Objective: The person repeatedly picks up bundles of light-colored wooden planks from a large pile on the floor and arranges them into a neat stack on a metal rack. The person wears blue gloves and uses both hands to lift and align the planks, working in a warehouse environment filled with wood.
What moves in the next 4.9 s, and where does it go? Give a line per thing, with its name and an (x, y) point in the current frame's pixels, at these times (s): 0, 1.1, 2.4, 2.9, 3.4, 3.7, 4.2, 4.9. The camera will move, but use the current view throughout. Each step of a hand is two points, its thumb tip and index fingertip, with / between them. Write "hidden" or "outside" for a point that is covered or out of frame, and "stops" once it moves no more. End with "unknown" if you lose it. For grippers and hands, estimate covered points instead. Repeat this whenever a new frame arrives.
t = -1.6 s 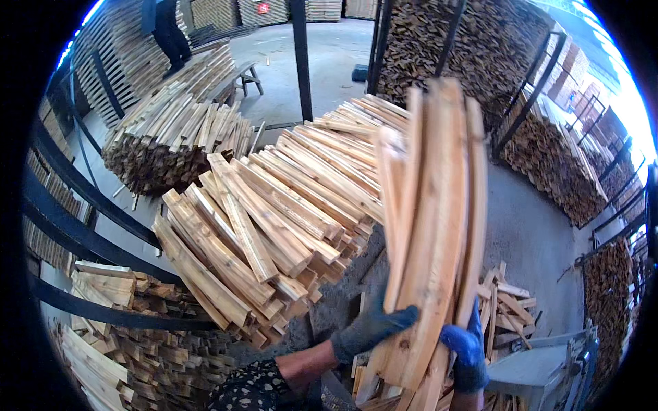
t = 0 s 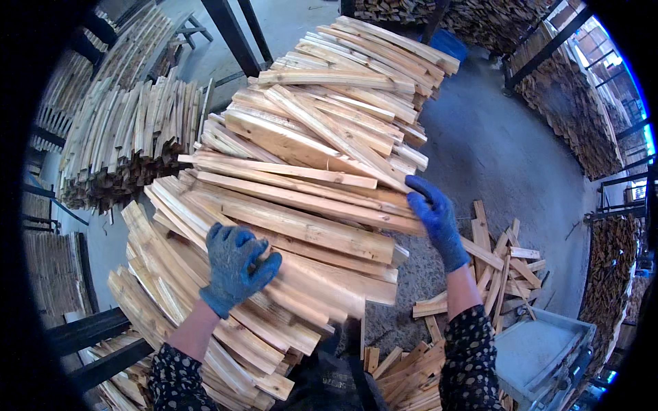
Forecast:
bundle of pale wooden planks: (298, 231) (281, 227) (314, 187) stops
thin reddish wood strip: hidden hidden (392, 399) outside hidden hidden hidden hidden
bundle of pale wooden planks: hidden hidden hidden (402, 363) (402, 363) (402, 363) (402, 359) (372, 354)
left hand: (273, 255)/(263, 250) (281, 251)/(279, 237) (386, 295)/(395, 274) (386, 389)/(385, 381) (378, 391)/(375, 386) (356, 377)/(353, 375) (385, 374)/(384, 370) (350, 376)/(345, 371)
right hand: (408, 201)/(413, 180) (354, 241)/(360, 193) outside outside outside (344, 401)/(348, 397) (379, 377)/(388, 377) (357, 403)/(356, 400)

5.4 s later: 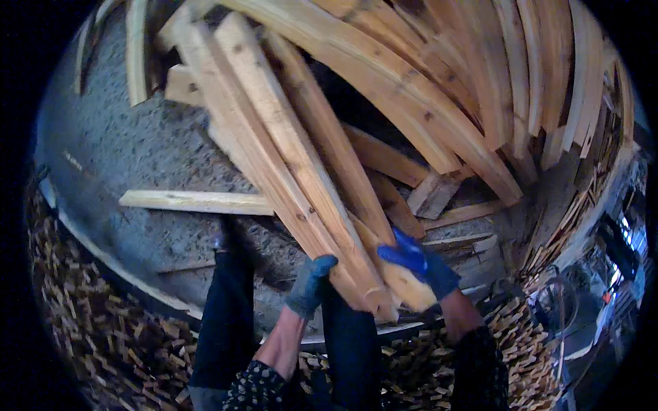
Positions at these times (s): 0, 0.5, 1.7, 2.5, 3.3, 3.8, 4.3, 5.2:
bundle of pale wooden planks: (296, 175) (328, 344) hidden (68, 343) (68, 343) hidden hidden hidden
short pale wooden plank: (200, 202) (200, 202) (200, 202) (200, 202) (200, 202) (200, 202) (200, 202) (224, 235)
left hand: (327, 257)/(336, 244) (333, 396)/(343, 366) unknown
right hand: (382, 255)/(380, 229) outside/(404, 408) unknown

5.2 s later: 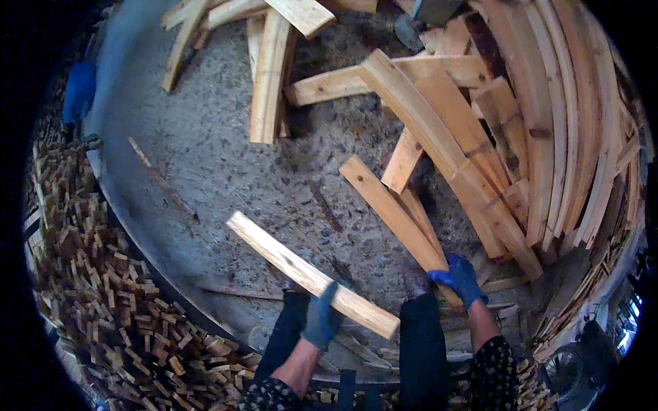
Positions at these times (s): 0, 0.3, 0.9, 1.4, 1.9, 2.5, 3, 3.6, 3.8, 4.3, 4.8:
short pale wooden plank: (311, 277) (334, 301) (435, 241) hidden hidden hidden hidden hidden hidden hidden hidden
large bundle of wooden planks: (473, 170) (473, 170) (447, 174) (451, 162) (433, 142) (415, 144) (418, 151) (423, 146) (435, 152) (426, 150) (434, 152)
narrow bark-edged strip: hidden hidden hidden (594, 109) (578, 114) (578, 201) hidden hidden hidden hidden hidden
narrow wooden slat: hidden hidden hidden hidden (608, 131) (608, 131) (608, 131) (599, 117) (604, 125) (599, 136) hidden
left hand: (333, 287)/(335, 285) (361, 329)/(360, 320) (505, 305)/(485, 286) (461, 211)/(471, 180) (453, 187)/(444, 179) (442, 188)/(438, 179) (441, 198)/(450, 187) (471, 196)/(465, 187) (468, 194)/(462, 184) (471, 193)/(460, 182) (469, 200)/(459, 184)
right hand: (430, 276)/(445, 258) (418, 299)/(428, 288) (552, 293)/(558, 261) (583, 197)/(593, 180) (579, 194)/(578, 172) (571, 253)/(577, 233) (589, 188)/(586, 165) (567, 209)/(580, 175) (582, 201)/(588, 172) (573, 197)/(587, 173) (584, 244)/(587, 226)

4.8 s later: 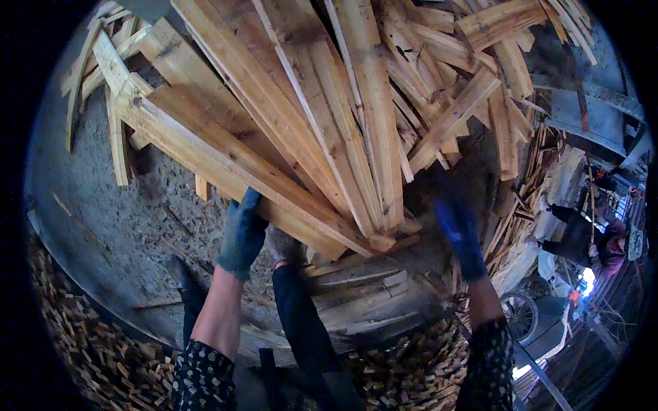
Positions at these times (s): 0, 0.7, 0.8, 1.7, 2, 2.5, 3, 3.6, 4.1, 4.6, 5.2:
large bundle of wooden planks: (283, 144) (269, 157) (270, 151) (270, 190) (276, 193) (320, 339) (266, 357) (227, 330) (189, 319) hidden hidden
left hand: (254, 195)/(258, 180) (239, 209)/(252, 198) (244, 201)/(257, 188) (268, 246)/(273, 242) (277, 257)/(283, 248) outside (250, 375)/(282, 365) (201, 336)/(236, 333) (179, 346)/(206, 325) unknown
right hand: (442, 207)/(447, 186) (346, 186)/(355, 132) (340, 184)/(362, 129) (324, 223)/(337, 179) (331, 237)/(346, 201) outside/(396, 382) (259, 387)/(275, 358) (201, 352)/(213, 312) (163, 343)/(184, 312) unknown

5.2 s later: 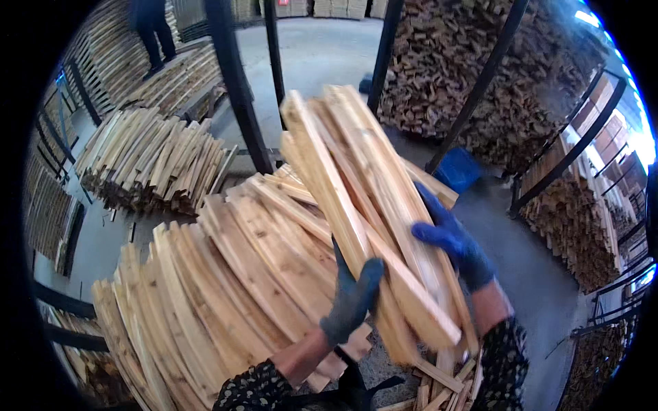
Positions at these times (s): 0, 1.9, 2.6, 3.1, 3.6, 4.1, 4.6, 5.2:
large bundle of wooden planks: (370, 221) (343, 221) hidden hidden hidden hidden hidden hidden
left hand: (379, 256)/(349, 231) (322, 246)/(318, 232) (322, 243)/(332, 227) outside outside outside outside outside
right hand: (412, 229)/(415, 185) (429, 295)/(427, 289) outside outside outside outside outside outside

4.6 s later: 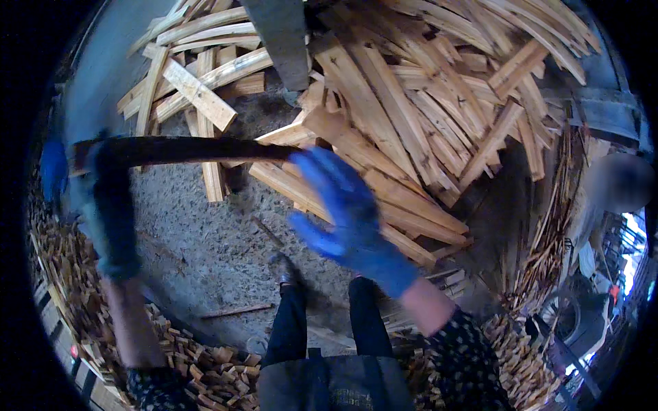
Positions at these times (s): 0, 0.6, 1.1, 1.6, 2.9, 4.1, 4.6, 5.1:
dark bark-covered slat: (190, 152) (279, 254) (442, 276) hidden hidden hidden hidden hidden
bundle of tan wooden planks: (375, 195) (375, 195) (375, 195) (375, 195) (368, 199) (332, 207) (340, 248) (325, 337)
left hand: (103, 163)/(103, 142) (200, 233)/(209, 220) (351, 255)/(351, 243) (314, 217)/(316, 213) (334, 225)/(350, 224) (319, 242)/(336, 244) (358, 289)/(362, 288) (343, 341)/(355, 332)
right hand: (299, 215)/(304, 162) (363, 239)/(370, 212) (453, 287)/(455, 271) (439, 236)/(450, 214) (400, 257)/(416, 229) (378, 239)/(376, 225) (392, 272)/(390, 264) (353, 346)/(364, 310)

